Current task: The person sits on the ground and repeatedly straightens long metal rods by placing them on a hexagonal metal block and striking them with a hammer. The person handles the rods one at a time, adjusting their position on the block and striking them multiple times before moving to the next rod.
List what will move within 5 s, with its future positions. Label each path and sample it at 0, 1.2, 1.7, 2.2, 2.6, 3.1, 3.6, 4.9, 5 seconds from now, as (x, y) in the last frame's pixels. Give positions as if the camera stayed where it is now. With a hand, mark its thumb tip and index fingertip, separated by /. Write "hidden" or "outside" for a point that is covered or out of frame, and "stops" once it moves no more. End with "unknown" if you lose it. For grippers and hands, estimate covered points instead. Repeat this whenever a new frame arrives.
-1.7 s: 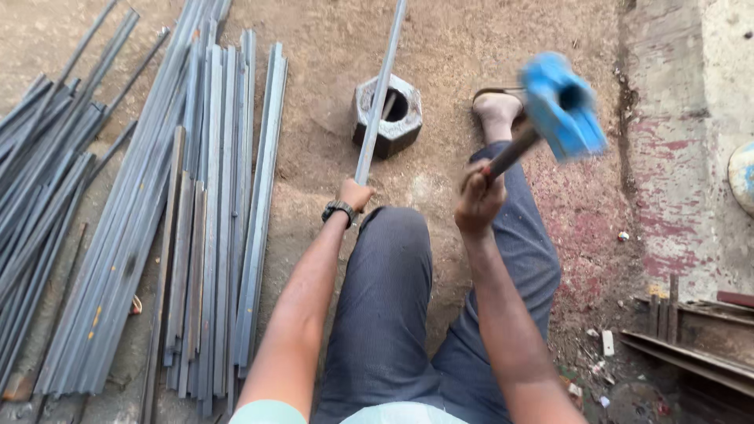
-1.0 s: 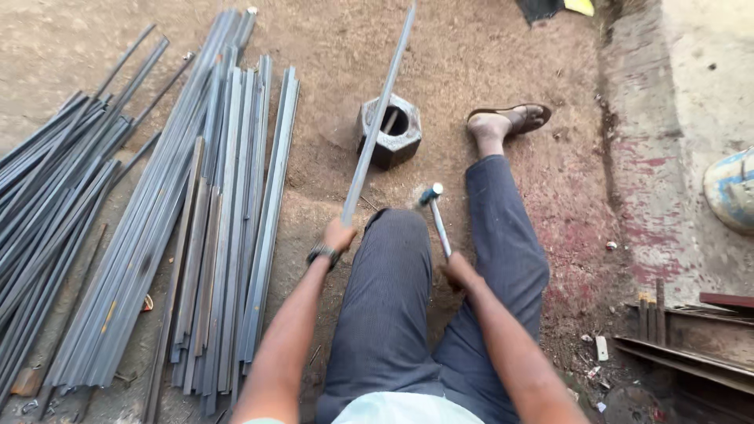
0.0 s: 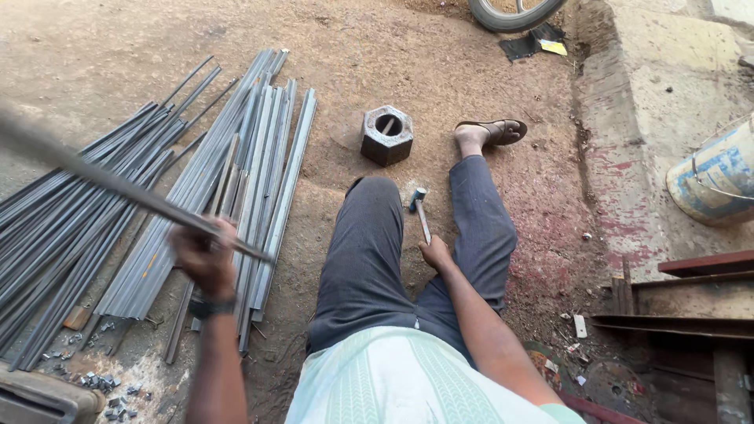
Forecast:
blue-headed hammer: (422, 216) (426, 218) (437, 217) (433, 205) (426, 80) (388, 101) (406, 94) (396, 138) (395, 137)
long grey angle-iron rod: (124, 188) (312, 250) (322, 247) (325, 249) (338, 240) (340, 237) (337, 239) (337, 244) (337, 246)
left hand: (221, 221)/(207, 221) (319, 232)/(330, 224) (323, 267)/(307, 261) (303, 295)/(307, 304) (307, 304)/(311, 327) (310, 302)/(312, 324) (313, 306)/(311, 319) (312, 315)/(304, 322) (310, 318)/(303, 326)
right hand: (418, 242)/(428, 242) (422, 251)/(433, 246) (430, 241)/(432, 249) (429, 226)/(429, 234) (422, 137)/(435, 113) (396, 146)/(404, 126) (415, 148)/(423, 140) (402, 168)/(408, 153) (405, 167)/(410, 155)

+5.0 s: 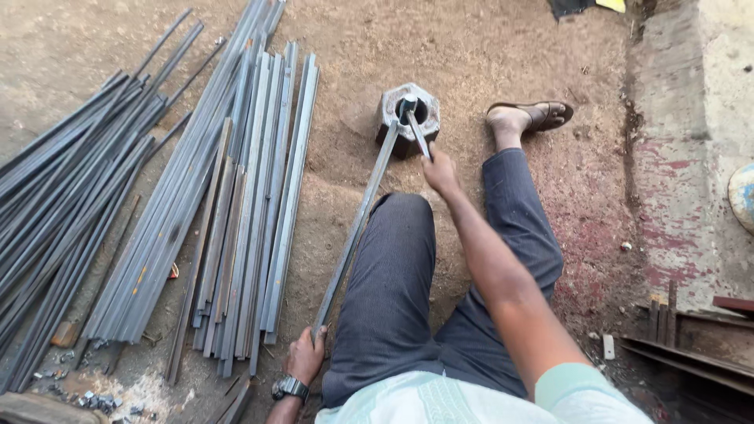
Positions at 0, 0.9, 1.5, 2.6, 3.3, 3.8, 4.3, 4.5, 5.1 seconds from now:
blue-headed hammer: (416, 127) hidden hidden (443, 224) (444, 213) (446, 204) (450, 208) (450, 205) (442, 198)
long grey angle-iron rod: (350, 250) (278, 375) outside outside outside hidden hidden hidden hidden
angle-iron rod with orange mark: (291, 192) (291, 192) (291, 192) (291, 192) (291, 192) (291, 192) (291, 192) (301, 162) (303, 177)
left hand: (322, 329)/(313, 334) outside outside outside outside (291, 312)/(259, 296) (290, 282)/(269, 266) (285, 265)/(277, 266) (324, 270)/(319, 276)
right hand: (426, 162)/(432, 148) (420, 250)/(419, 239) (415, 246)/(421, 239) (435, 257)/(437, 248) (429, 231)/(430, 229) (434, 238)/(433, 240) (445, 244)/(445, 245) (443, 239)/(446, 240) (437, 231)/(450, 228)

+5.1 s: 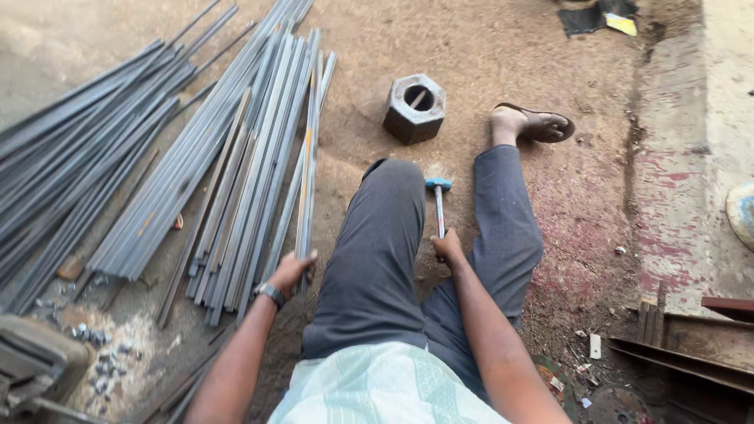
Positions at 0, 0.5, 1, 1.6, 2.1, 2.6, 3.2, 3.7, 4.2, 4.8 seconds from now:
blue-headed hammer: (439, 206) (439, 190) (446, 184) (448, 181) (452, 186) (446, 178) (440, 181) (444, 186) (446, 179) (460, 178)
angle-iron rod with orange mark: (309, 163) (315, 155) (326, 137) (326, 137) (326, 137) (328, 174) (320, 146) (297, 138) (332, 120) (450, 69)
hexagonal metal block: (415, 107) (415, 107) (420, 93) (410, 106) (407, 117) stops
left hand: (316, 256)/(310, 262) (346, 189)/(345, 175) (413, 132)/(419, 106) (413, 150)/(408, 128) (379, 172)/(386, 145) (349, 300)/(336, 295) (309, 228)/(305, 234) (275, 197)/(269, 205) (304, 212)/(301, 216) (430, 73)/(455, 93)
right hand: (431, 236)/(443, 235) (439, 211)/(446, 202) (455, 205)/(456, 206) (457, 199)/(457, 202) (457, 203)/(461, 205) (445, 195)/(449, 195) (436, 201)/(443, 197) (441, 206)/(447, 201) (450, 198)/(450, 199) (451, 204)/(453, 203)

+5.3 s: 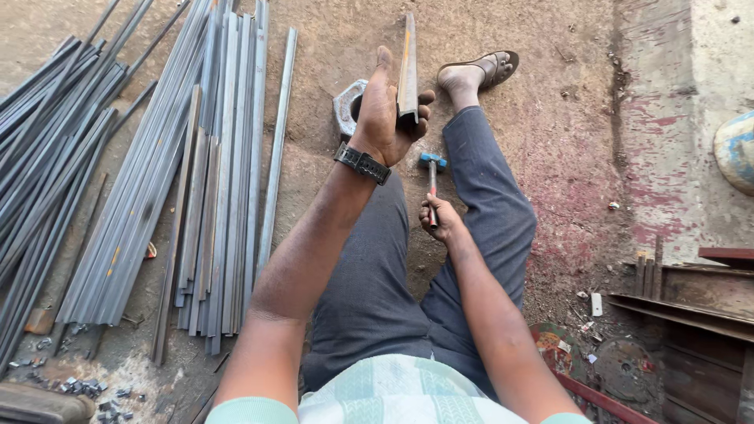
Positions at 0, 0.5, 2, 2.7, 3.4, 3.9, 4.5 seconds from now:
blue-headed hammer: (432, 180) (426, 155) (403, 125) (418, 75) (420, 172) (423, 176) (420, 179)
angle-iron rod with orange mark: (408, 65) (366, 87) (359, 136) (341, 185) (357, 103) (378, 77) (375, 77)
left hand: (374, 52)/(419, 78) (340, 191)/(330, 190) (321, 260)/(320, 257) (297, 325)/(297, 316) (329, 139)/(364, 150) (341, 81)/(393, 97) (363, 108)/(399, 111)
right hand: (428, 193)/(424, 202) (425, 189)/(423, 203) (411, 181)/(415, 185) (421, 145)/(420, 156) (410, 208)/(418, 222) stops

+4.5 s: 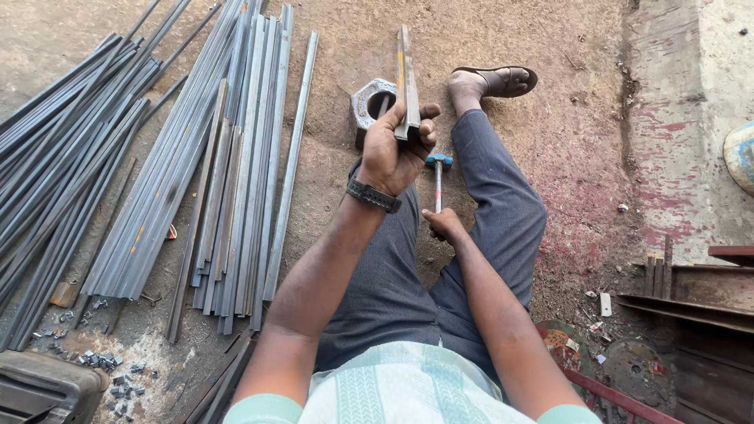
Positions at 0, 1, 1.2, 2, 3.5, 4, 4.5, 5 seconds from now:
blue-headed hammer: (438, 183) (446, 182) (448, 162) (421, 123) (442, 175) (618, 116) (454, 109) (429, 161)
angle-iron rod with orange mark: (406, 77) (376, 128) (376, 143) (362, 183) (390, 107) (405, 74) (405, 80) (407, 68)
left hand: (395, 101)/(428, 106) (350, 205)/(353, 216) (338, 261)/(325, 259) (324, 303)/(326, 295) (371, 171)/(381, 184) (393, 161)/(385, 166) (394, 173)/(385, 175) (399, 105)/(412, 115)
right hand: (423, 212)/(432, 225) (441, 201)/(437, 215) (449, 197)/(447, 212) (428, 167)/(438, 172) (441, 196)/(430, 207) (528, 148)/(511, 141) (439, 163)/(445, 169) (436, 206)/(441, 208)

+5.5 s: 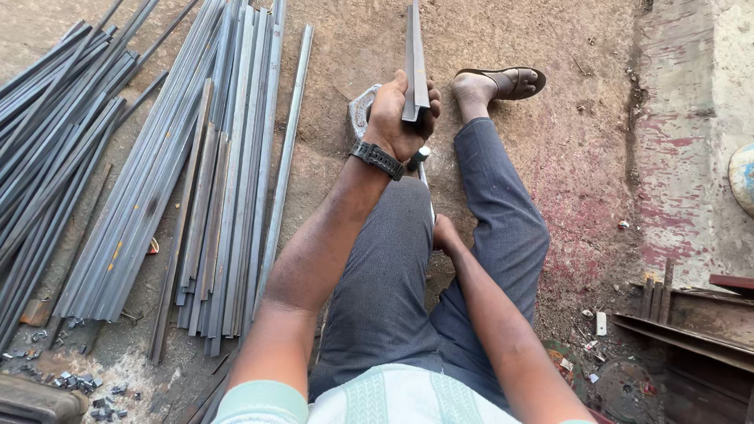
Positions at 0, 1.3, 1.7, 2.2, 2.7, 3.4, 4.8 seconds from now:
blue-headed hammer: (423, 174) (449, 174) (447, 180) (446, 182) (446, 181) (447, 183) (449, 127)
angle-iron rod with orange mark: (416, 61) (384, 115) (413, 57) (411, 55) (396, 56) (401, 56) (387, 111)
left hand: (395, 70)/(428, 84) (359, 184)/(364, 198) (411, 71)/(422, 83) (384, 59)/(418, 75) (366, 64)/(422, 78) (371, 63)/(418, 81) (360, 223)/(355, 227)
right hand: (419, 227)/(426, 230) (436, 214)/(445, 225) (435, 217)/(449, 220) (432, 221)/(444, 224) (431, 222)/(443, 225) (431, 223)/(444, 225) (442, 182)/(443, 194)

